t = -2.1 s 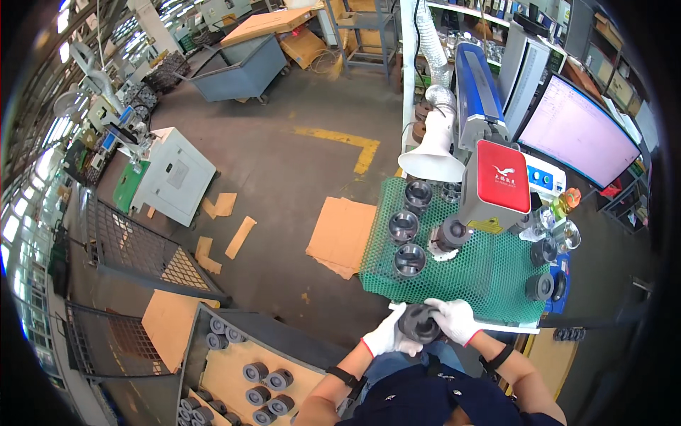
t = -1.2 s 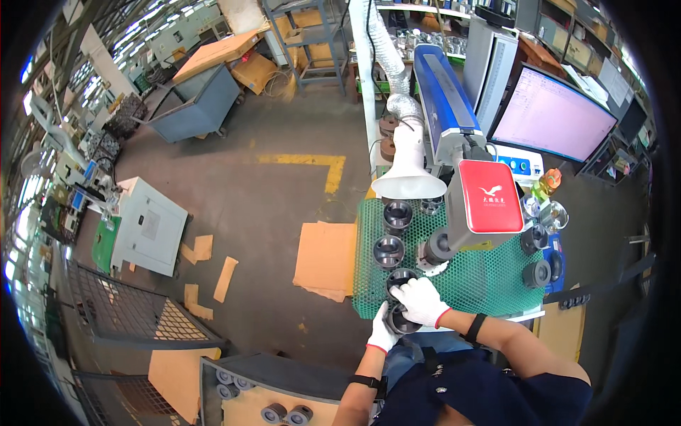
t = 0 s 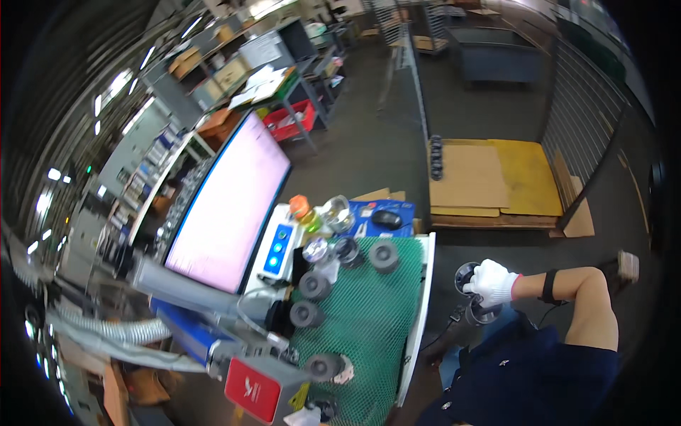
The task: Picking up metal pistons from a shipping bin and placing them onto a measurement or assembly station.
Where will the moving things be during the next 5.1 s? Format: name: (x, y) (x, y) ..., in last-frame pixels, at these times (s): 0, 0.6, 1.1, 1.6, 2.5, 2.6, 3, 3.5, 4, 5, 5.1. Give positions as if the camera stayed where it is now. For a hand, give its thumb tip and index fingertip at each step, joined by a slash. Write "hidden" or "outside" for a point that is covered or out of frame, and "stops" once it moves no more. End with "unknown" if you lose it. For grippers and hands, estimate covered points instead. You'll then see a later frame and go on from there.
dark gray metal piston: (482, 311) (544, 212) (545, 190) (511, 188) (494, 175) (493, 174) (489, 170) (479, 165) (453, 152) (449, 156) (453, 159)
dark gray metal piston: (468, 278) (529, 203) (542, 192) (518, 195) (498, 184) (498, 183) (494, 179) (482, 174) (453, 156) (447, 146) (447, 146)
dark gray metal piston: (382, 383) (456, 338) (469, 203) (441, 208) (434, 203) (434, 205) (433, 212) (435, 197) stops
dark gray metal piston: (346, 372) (431, 330) (457, 182) (436, 192) (435, 183) stops
left hand: (310, 404)/(301, 402) (442, 337)/(427, 333) (462, 205)/(459, 192) (437, 208)/(439, 202) (442, 215)/(437, 210) (442, 217)/(437, 213) (435, 222)/(434, 222) (449, 213)/(437, 210) (433, 214)/(423, 224) (428, 210)/(419, 221) (426, 211)/(417, 221)
right hand: (482, 301)/(474, 292) (536, 224)/(533, 218) (545, 212)/(541, 204) (519, 212)/(517, 204) (503, 198)/(500, 191) (503, 197)/(499, 190) (501, 191)/(496, 185) (485, 184)/(482, 180) (456, 162)/(451, 160) (452, 166)/(456, 168) (457, 170)/(459, 173)

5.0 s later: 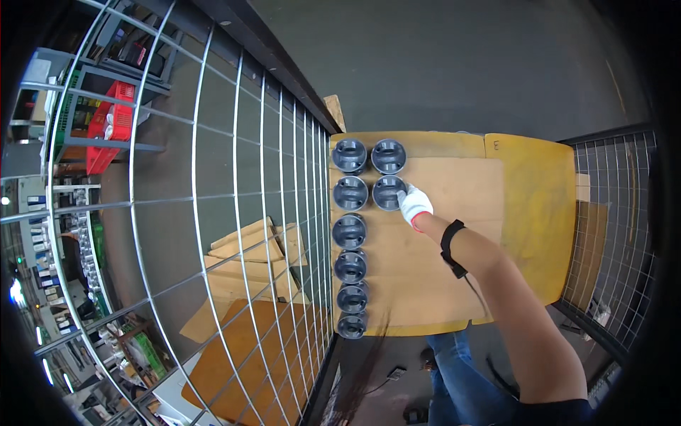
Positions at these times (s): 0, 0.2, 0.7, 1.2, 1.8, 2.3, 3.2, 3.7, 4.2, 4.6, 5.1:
dark gray metal piston: (389, 193) (398, 197) (427, 155) (423, 161) (423, 161) (423, 161) hidden hidden hidden hidden hidden
left hand: (336, 381)/(324, 377) (333, 382)/(321, 379) (334, 383)/(322, 381) (326, 396)/(315, 393) (423, 415)/(407, 408) outside (501, 398)/(503, 391) outside outside outside outside
right hand: (395, 192)/(403, 185) (405, 195)/(408, 194) (434, 155)/(434, 160) (439, 188)/(439, 195) (517, 318)/(521, 321) (504, 320)/(505, 310) outside outside outside outside outside

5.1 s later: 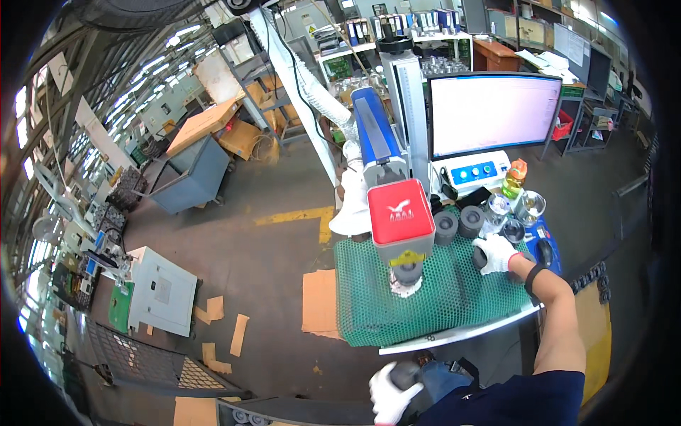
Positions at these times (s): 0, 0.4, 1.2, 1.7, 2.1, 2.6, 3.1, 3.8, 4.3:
dark gray metal piston: (404, 376) (455, 263) hidden hidden (456, 255) stops
dark gray metal piston: outside outside outside outside outside (390, 391) (476, 277) stops
dark gray metal piston: outside outside outside outside outside (367, 421) (426, 328) (450, 291) (450, 291)
left hand: (420, 383)/(394, 366) (459, 275)/(463, 251) outside outside outside outside (437, 341)/(424, 314) (429, 348)/(423, 323) outside
right hand: (482, 273)/(476, 244) (476, 259)/(479, 245) (452, 300)/(451, 286) outside outside (403, 399)/(397, 365) (471, 293)/(477, 262) (483, 272)/(487, 255) outside

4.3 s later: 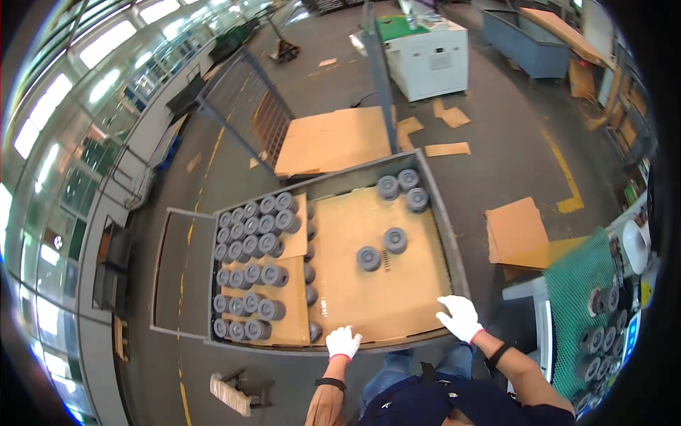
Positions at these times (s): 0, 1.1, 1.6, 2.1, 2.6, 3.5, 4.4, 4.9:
dark gray metal piston: (605, 300) (605, 300) (605, 300) (605, 300) (605, 300) (581, 276) (530, 290) (581, 271)
dark gray metal piston: (368, 259) (376, 294) (519, 316) (594, 303) (581, 315) (607, 299) (601, 299) (614, 295)
left hand: (360, 335)/(350, 329) (356, 340)/(352, 338) (478, 294)/(485, 311) (583, 296)/(579, 287) (570, 281)/(565, 281) (580, 287)/(573, 258) (520, 303)/(510, 275) (564, 297)/(577, 254)
right hand: (439, 316)/(441, 300) (382, 289)/(378, 283) (504, 334)/(524, 296) (591, 337)/(598, 299) (586, 316)/(577, 306) (597, 313)/(604, 308) (598, 293)/(605, 289) (590, 319)/(606, 306)

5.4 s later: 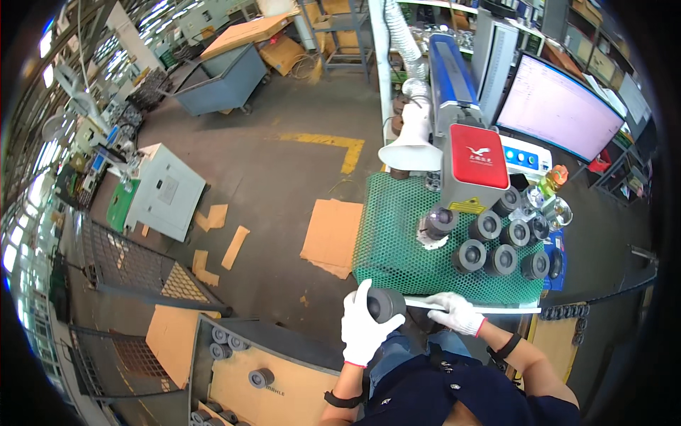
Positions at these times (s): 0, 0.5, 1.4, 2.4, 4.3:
dark gray metal piston: (384, 306) (380, 310) (397, 192) stops
dark gray metal piston: (469, 256) (469, 256) (469, 256) (381, 295) (438, 221)
dark gray metal piston: (439, 222) (439, 222) (439, 222) (439, 222) (352, 324)
left hand: (399, 317)/(368, 282) (374, 312)/(375, 301) (369, 294)/(366, 286) (389, 319)/(378, 302) (355, 323)/(341, 315)
right hand: (431, 316)/(429, 302) (385, 312)/(378, 308) (439, 288)/(437, 271) (386, 266)/(372, 278) (433, 241)/(439, 206)

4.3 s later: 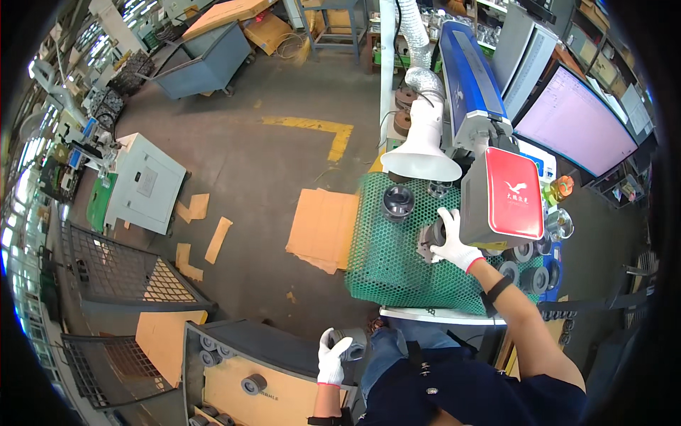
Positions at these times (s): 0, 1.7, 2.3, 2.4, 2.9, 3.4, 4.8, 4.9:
dark gray metal piston: (508, 274) (508, 274) (508, 274) (508, 274) (503, 276) (465, 292) (464, 268) (438, 242)
dark gray metal piston: (441, 231) (446, 235) (446, 235) (446, 235) (446, 235) (446, 235) (427, 234) (402, 258)
dark gray metal piston: (348, 344) (366, 345) (390, 247) (392, 236) stops
left hand: (350, 338)/(334, 327) (365, 333)/(358, 313) (342, 298)/(360, 292) (350, 300)/(366, 297) (367, 296)/(376, 299) (423, 332)/(416, 303) (440, 243)/(412, 209) (411, 262)/(382, 235)
right hand: (434, 251)/(442, 214) (405, 343)/(407, 316) (397, 246)/(391, 249) (397, 240)/(395, 247) (492, 289)/(502, 271) (468, 280)/(467, 273) (458, 278)/(474, 251) (441, 264)/(450, 243)

